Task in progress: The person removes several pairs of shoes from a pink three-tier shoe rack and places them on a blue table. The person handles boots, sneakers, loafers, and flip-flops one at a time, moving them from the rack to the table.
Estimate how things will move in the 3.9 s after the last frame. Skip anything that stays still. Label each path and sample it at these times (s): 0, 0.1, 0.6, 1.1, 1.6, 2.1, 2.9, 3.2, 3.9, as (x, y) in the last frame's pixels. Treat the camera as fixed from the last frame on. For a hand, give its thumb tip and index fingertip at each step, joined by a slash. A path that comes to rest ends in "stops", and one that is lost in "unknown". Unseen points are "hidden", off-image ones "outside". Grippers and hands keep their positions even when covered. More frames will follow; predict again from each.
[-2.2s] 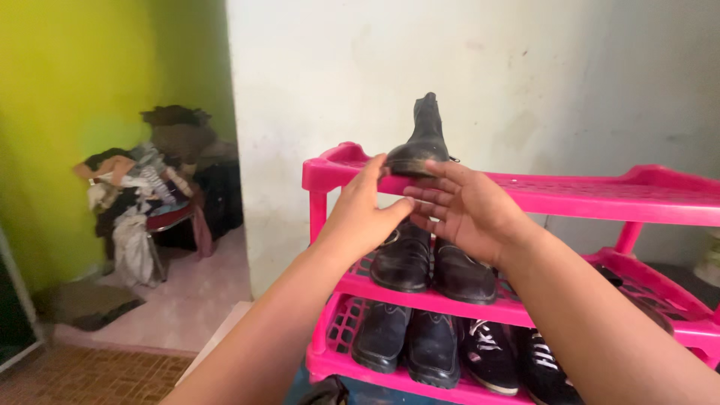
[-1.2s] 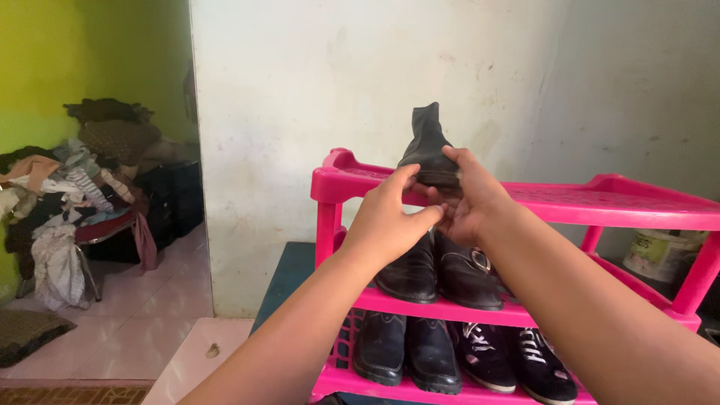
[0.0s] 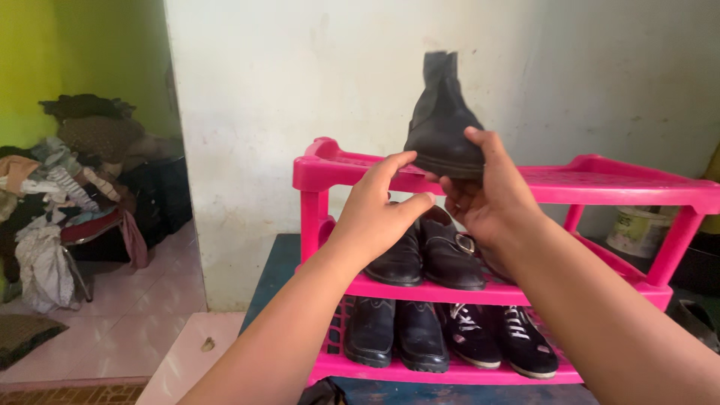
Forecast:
black ankle boot: (444, 126) (467, 113) (705, 130) outside outside outside outside outside outside
left hand: (430, 198)/(412, 150) (449, 196)/(429, 148) (684, 225)/(653, 170) outside outside outside outside outside outside
right hand: (471, 130)/(449, 154) (498, 123)/(471, 148) outside/(700, 178) outside outside outside outside outside outside

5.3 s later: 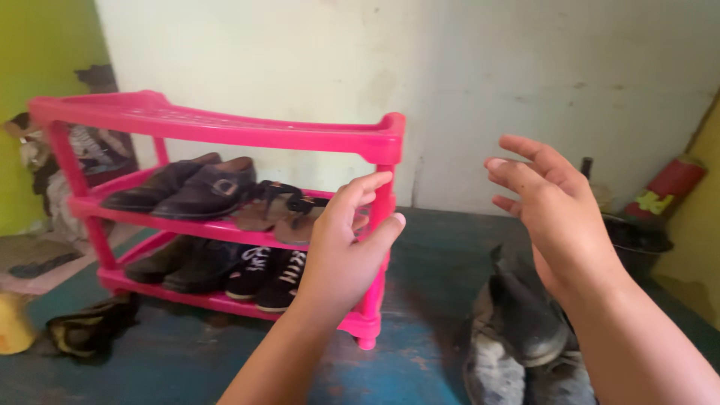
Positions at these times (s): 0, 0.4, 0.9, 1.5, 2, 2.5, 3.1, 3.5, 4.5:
brown sandal with black straps: (297, 222) (297, 222) (297, 222) (297, 222) (297, 222) (297, 222) (297, 222) (292, 217) (245, 185)
left hand: (400, 217)/(388, 174) (209, 202)/(202, 156) (64, 215)/(71, 174) (122, 222)/(136, 193) (182, 211)/(195, 190) (199, 196)/(212, 181) (192, 201)/(207, 187) (186, 202)/(200, 187) (189, 204)/(208, 190)
right hand: (501, 163)/(497, 142) (328, 139)/(338, 120) (200, 154)/(225, 133) (251, 162)/(262, 148) (292, 188)/(297, 179) (315, 215)/(325, 212) (310, 227)/(323, 231) (310, 228)/(308, 242) (314, 211)/(317, 219)

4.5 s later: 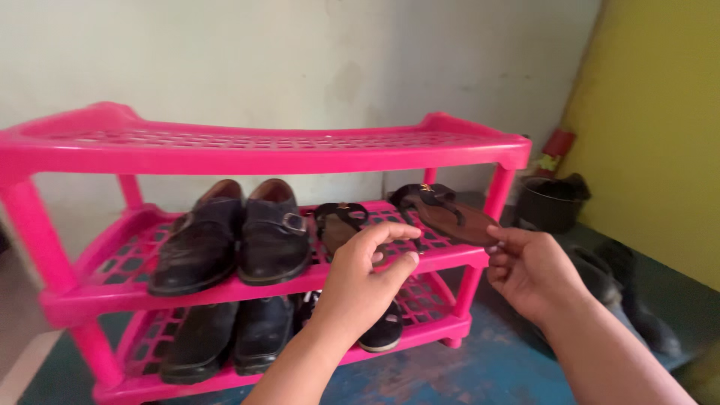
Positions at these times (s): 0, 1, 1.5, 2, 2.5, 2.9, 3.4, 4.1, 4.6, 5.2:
brown sandal with black straps: (450, 217) (687, 233) (597, 238) (520, 267) (500, 302) (501, 318) (501, 328) stops
left hand: (413, 258)/(415, 234) (607, 248)/(613, 223) (576, 245)/(576, 224) (547, 247)/(540, 226) (522, 247)/(515, 227) (522, 245)/(516, 225) (524, 244)/(518, 223) (450, 239)/(445, 218) (358, 249)/(356, 226) (317, 265)/(319, 240)
right hand: (495, 230)/(501, 237) outside (645, 246)/(649, 256) (538, 269)/(539, 275) (517, 309)/(515, 311) (527, 324)/(528, 331) (547, 265)/(544, 266) (497, 206)/(490, 206) (385, 238)/(383, 272) (367, 236)/(371, 255)

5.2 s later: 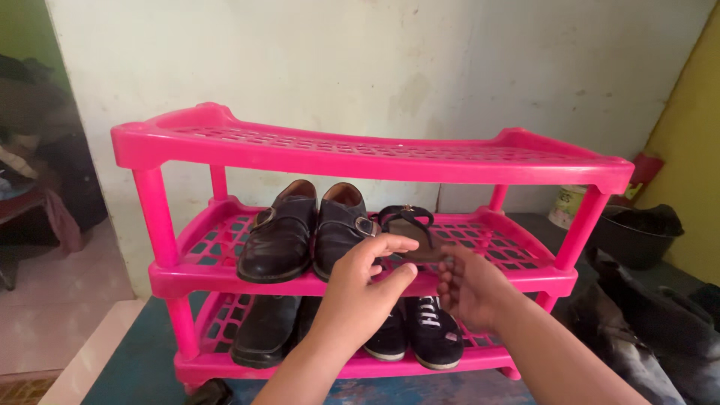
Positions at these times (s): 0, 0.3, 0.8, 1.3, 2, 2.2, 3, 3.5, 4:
brown sandal with black straps: (409, 236) (404, 234) (467, 236) (557, 285) (493, 236) (477, 228) (469, 219) (461, 220) (467, 223)
left hand: (412, 269)/(413, 245) (412, 276)/(413, 251) (461, 284)/(461, 260) (605, 269)/(614, 256) (459, 245)/(455, 239) (458, 252)/(454, 258) (398, 247)/(401, 243) (393, 248)/(396, 244) (398, 238)/(397, 230)
right hand: (444, 248)/(447, 268) (428, 238)/(435, 255) (521, 240)/(525, 255) (641, 277)/(686, 319) (581, 252)/(600, 285) (553, 245)/(568, 274) (528, 239)/(538, 265) (519, 239)/(525, 265) (525, 243)/(533, 270)

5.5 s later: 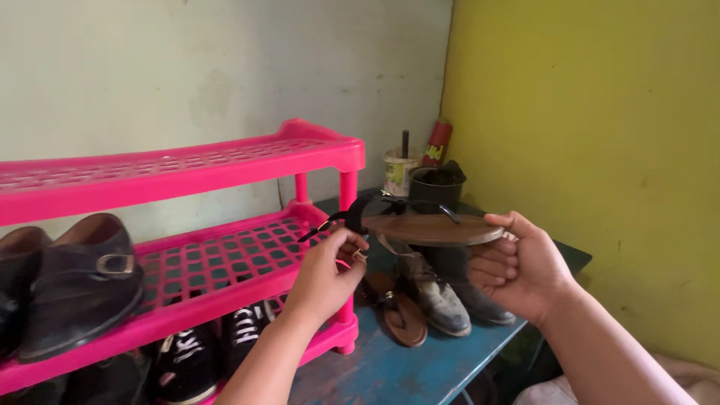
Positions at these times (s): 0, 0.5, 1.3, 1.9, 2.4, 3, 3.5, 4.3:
brown sandal with black straps: (428, 226) (500, 213) (423, 246) (398, 306) stops
left hand: (362, 261)/(362, 249) (430, 255)/(428, 234) (419, 257)/(417, 240) (382, 261)/(382, 250) (388, 262)/(389, 251) (405, 264)/(401, 249) (409, 273)/(400, 248) (171, 308)/(163, 281)
right hand: (493, 213)/(523, 248) (559, 214)/(586, 245) (448, 248)/(457, 266) (412, 315)/(416, 326) (419, 305)/(418, 310) (455, 244)/(446, 237) (466, 218)/(455, 203) (294, 226)/(289, 209)

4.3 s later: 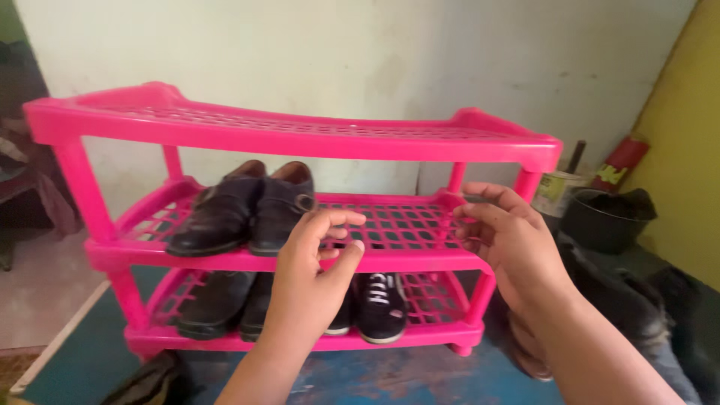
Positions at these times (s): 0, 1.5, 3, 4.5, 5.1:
black buckled leather shoe: (282, 208) (282, 208) (289, 204) (562, 295) outside
left hand: (359, 246)/(358, 221) (181, 248)/(188, 228) (160, 247)/(165, 224) (521, 368)/(528, 337) outside
right hand: (473, 206)/(468, 190) (260, 237)/(253, 275) (277, 209)/(266, 241) (686, 354)/outside outside

